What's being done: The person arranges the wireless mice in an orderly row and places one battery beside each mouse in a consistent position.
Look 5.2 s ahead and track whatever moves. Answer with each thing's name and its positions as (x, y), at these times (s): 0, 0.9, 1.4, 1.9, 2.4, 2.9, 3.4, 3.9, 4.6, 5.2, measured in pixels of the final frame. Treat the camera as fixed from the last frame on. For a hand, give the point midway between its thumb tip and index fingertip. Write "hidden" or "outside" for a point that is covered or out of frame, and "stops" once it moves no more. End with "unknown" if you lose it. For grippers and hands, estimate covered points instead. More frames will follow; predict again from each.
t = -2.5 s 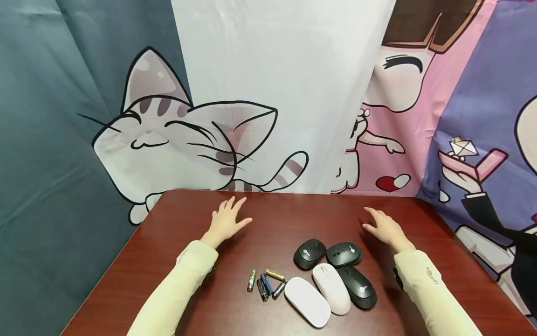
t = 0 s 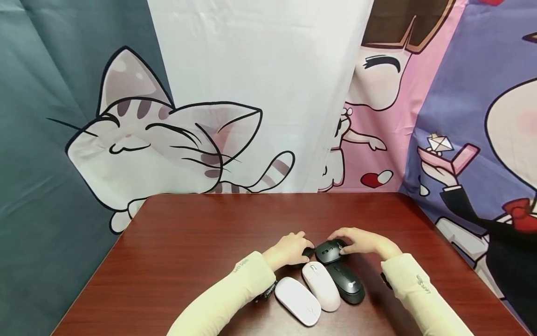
small black wireless mouse: (300, 254) (300, 254) (289, 247) (263, 233) (235, 225) (230, 223) stops
left hand: (311, 255) (311, 253) (298, 242) (269, 226) (240, 217) (233, 215) (236, 216) (235, 217) (239, 214) (282, 218)
right hand: (336, 247) (344, 235) (341, 233) (340, 234) (337, 235) (338, 236) (338, 237) (338, 238) (335, 248) (335, 250)

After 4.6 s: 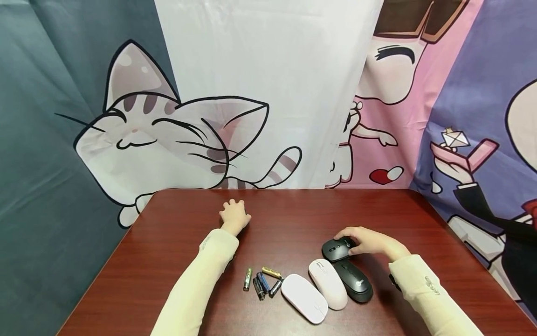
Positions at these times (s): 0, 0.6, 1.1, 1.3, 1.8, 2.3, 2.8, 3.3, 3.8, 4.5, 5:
flat white wireless mouse: (304, 299) (304, 299) (304, 299) (304, 299) (304, 299) (305, 299) (305, 299) (307, 300) (307, 295) (299, 257) (291, 235)
left hand: (245, 210) (289, 215) (320, 263) (322, 278) (310, 304) (308, 309) (309, 310) (311, 309) (315, 303) (311, 257) (298, 230)

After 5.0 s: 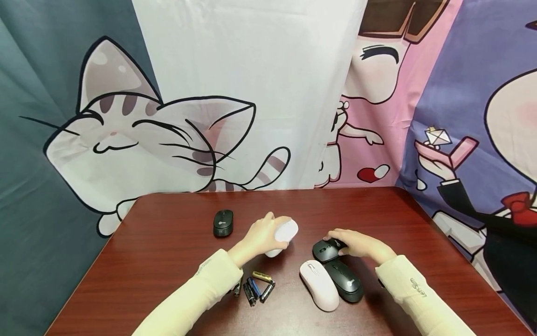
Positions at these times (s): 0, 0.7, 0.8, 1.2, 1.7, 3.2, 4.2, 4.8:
flat white wireless mouse: (281, 237) (273, 222) stops
left hand: (288, 232) (279, 215) (278, 214) (272, 211) (271, 209) (274, 213) (271, 210) (284, 221)

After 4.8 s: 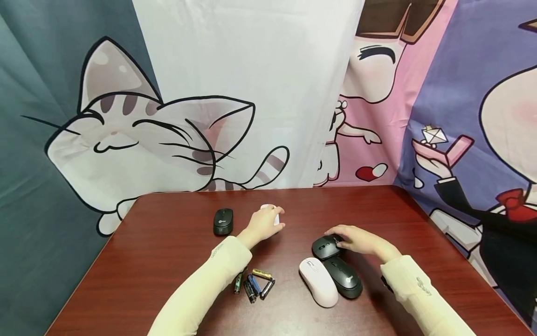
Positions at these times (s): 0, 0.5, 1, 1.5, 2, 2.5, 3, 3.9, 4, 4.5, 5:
pale pink wireless mouse: (319, 282) (319, 282) (319, 282) (319, 283) (315, 282) (303, 278) (299, 279) (297, 278) (297, 274) (294, 244) (299, 229)
left hand: (284, 219) (300, 240) (318, 259) (330, 288) (321, 291) (318, 277) (313, 276) (310, 277) (310, 272) (306, 239) (308, 224)

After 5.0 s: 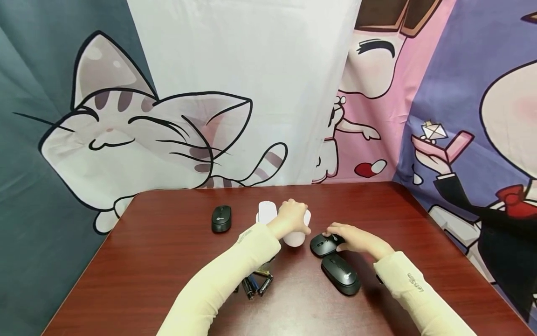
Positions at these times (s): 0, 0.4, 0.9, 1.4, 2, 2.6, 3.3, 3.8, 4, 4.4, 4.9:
pale pink wireless mouse: (297, 227) (298, 219) (303, 214) (311, 213) stops
left hand: (307, 222) (307, 215) (309, 207) (317, 208) (320, 209) (314, 203) (302, 199) (283, 201) (287, 208) (321, 229) (339, 241)
right hand: (331, 245) (330, 245) (331, 244) (332, 244) (332, 244) (332, 244) (329, 242) (328, 245) (331, 243) (345, 237) (354, 235)

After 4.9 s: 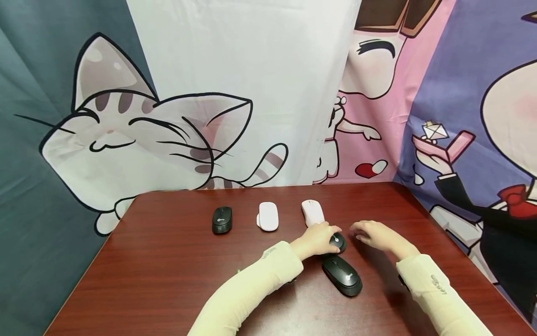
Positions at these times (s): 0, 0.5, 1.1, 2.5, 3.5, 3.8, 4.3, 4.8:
dark gray wireless mouse with top buttons: (329, 244) (325, 244) (309, 247) (300, 256) (270, 251) (248, 246) (222, 253) (220, 263)
left hand: (340, 242) (330, 247) (314, 248) (310, 260) (279, 251) (258, 248) (230, 256) (228, 270)
right hand: (355, 236) (360, 238) (355, 239) (352, 241) (347, 242) stops

